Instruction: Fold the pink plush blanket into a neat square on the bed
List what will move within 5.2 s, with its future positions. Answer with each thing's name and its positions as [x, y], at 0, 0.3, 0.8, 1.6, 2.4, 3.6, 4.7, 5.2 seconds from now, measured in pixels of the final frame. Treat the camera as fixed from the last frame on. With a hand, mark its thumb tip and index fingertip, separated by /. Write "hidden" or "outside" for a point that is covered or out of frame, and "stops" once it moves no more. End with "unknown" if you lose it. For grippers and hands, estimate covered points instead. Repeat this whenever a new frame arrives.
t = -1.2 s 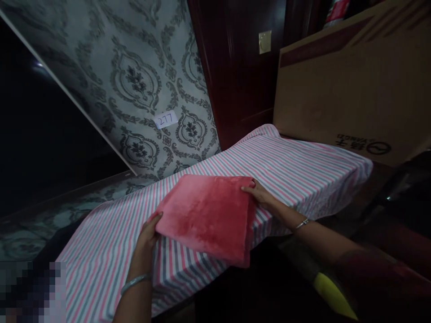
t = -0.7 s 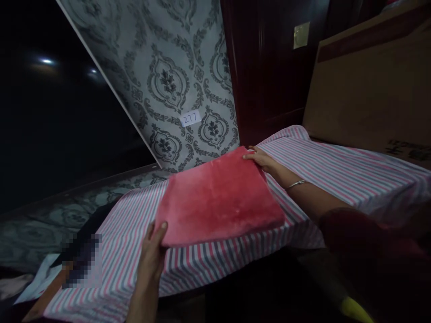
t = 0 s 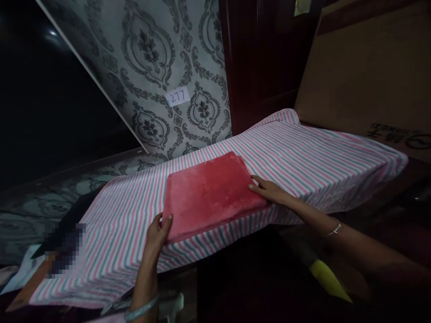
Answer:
left hand: [174, 215]/[168, 213] [172, 216]/[165, 211] [237, 168]/[244, 168] [234, 156]/[235, 155] [229, 154]/[237, 153] [220, 160]/[228, 161] stops
right hand: [247, 186]/[248, 177] [248, 189]/[246, 181] [255, 178]/[250, 174] [246, 174]/[242, 169] [238, 161]/[236, 158] [231, 158]/[229, 151] [226, 158]/[224, 155] [225, 155]/[221, 156]

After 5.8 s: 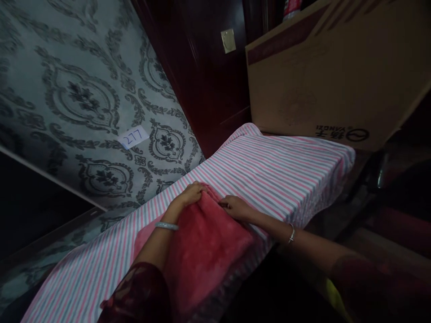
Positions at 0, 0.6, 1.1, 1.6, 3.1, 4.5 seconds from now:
pink plush blanket: [192, 241] [191, 233] [190, 242] [195, 243] [190, 255] [190, 255]
left hand: [198, 198]/[207, 198] [203, 182]/[203, 180] [201, 196]/[206, 197] [210, 193]/[218, 190] [159, 230]/[153, 225] [169, 231]/[161, 223]
right hand: [220, 209]/[215, 211] [223, 220]/[219, 217] [244, 235]/[240, 240] [252, 226]/[239, 219] [202, 205]/[202, 194] [189, 211]/[190, 199]

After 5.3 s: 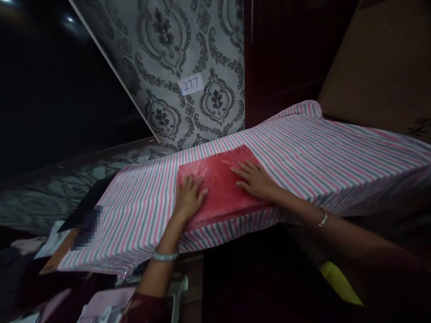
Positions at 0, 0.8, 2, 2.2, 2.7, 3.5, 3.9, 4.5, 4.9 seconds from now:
left hand: [205, 191]/[201, 180] [195, 220]/[193, 204] [205, 170]/[200, 164] [196, 172]/[190, 167] [196, 171]/[189, 166] [221, 196]/[215, 184] [222, 198]/[217, 185] [236, 216]/[234, 196] [234, 213]/[235, 196]
right hand: [235, 183]/[231, 170] [257, 202]/[249, 189] [217, 164]/[216, 160] [223, 160]/[224, 158] [224, 162]/[224, 155] [228, 189]/[225, 176] [228, 181]/[224, 173] [204, 174]/[201, 164] [204, 172]/[202, 163]

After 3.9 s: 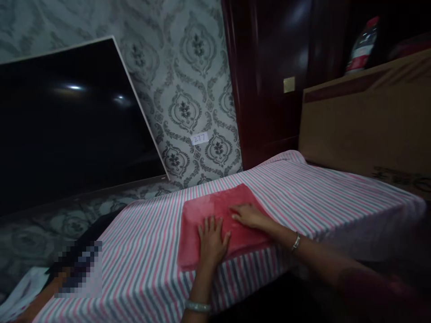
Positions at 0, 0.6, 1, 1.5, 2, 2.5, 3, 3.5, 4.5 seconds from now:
left hand: [226, 233]/[222, 219] [241, 256]/[238, 232] [239, 253]/[239, 232] [244, 253]/[239, 230] [208, 215]/[211, 206] [204, 204]/[200, 199] [204, 202]/[199, 200] [202, 201]/[196, 196] [214, 248]/[210, 231]
right hand: [232, 216]/[228, 208] [209, 209]/[207, 200] [210, 207]/[208, 199] [221, 223]/[215, 212] [212, 235]/[205, 221] [213, 234]/[205, 221] [229, 197]/[229, 193] [230, 196]/[229, 191] [238, 229]/[233, 216]

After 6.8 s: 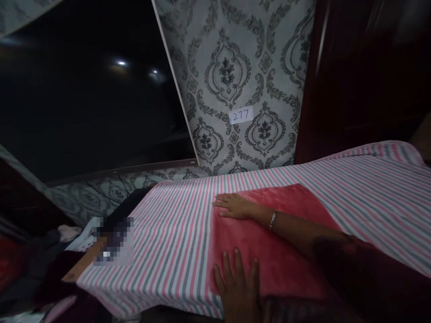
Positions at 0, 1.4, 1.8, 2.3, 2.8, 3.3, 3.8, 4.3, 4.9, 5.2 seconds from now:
left hand: [263, 291]/[255, 257] [301, 296]/[294, 261] [304, 297]/[295, 260] [287, 288]/[281, 254] [240, 271]/[233, 245] [251, 208]/[245, 195] [232, 198]/[226, 192] [264, 194]/[259, 186] [232, 193]/[228, 191] [231, 191]/[221, 184]
right hand: [219, 216]/[213, 204] [246, 211]/[237, 198] [262, 217]/[258, 198] [292, 235]/[282, 216] [304, 247]/[292, 225] [262, 234]/[257, 213] [262, 236]/[256, 216] [277, 189]/[273, 179] [276, 196]/[276, 189] [277, 196]/[276, 189]

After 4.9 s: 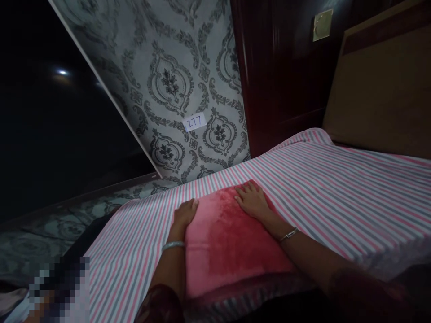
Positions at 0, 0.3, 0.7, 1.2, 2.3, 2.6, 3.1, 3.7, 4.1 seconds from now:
left hand: [198, 202]/[196, 200] [195, 201]/[186, 196] [250, 252]/[245, 225] [247, 249]/[244, 226] [202, 258]/[195, 239] [198, 262]/[193, 243] [202, 292]/[206, 261] [184, 301]/[200, 267] [208, 242]/[214, 225]
right hand: [236, 196]/[236, 189] [236, 196]/[236, 188] [229, 208]/[222, 196] [230, 196]/[226, 188] [250, 225]/[246, 207] [251, 224]/[247, 207] [289, 274]/[268, 244] [299, 263]/[273, 251] [242, 267]/[226, 250]

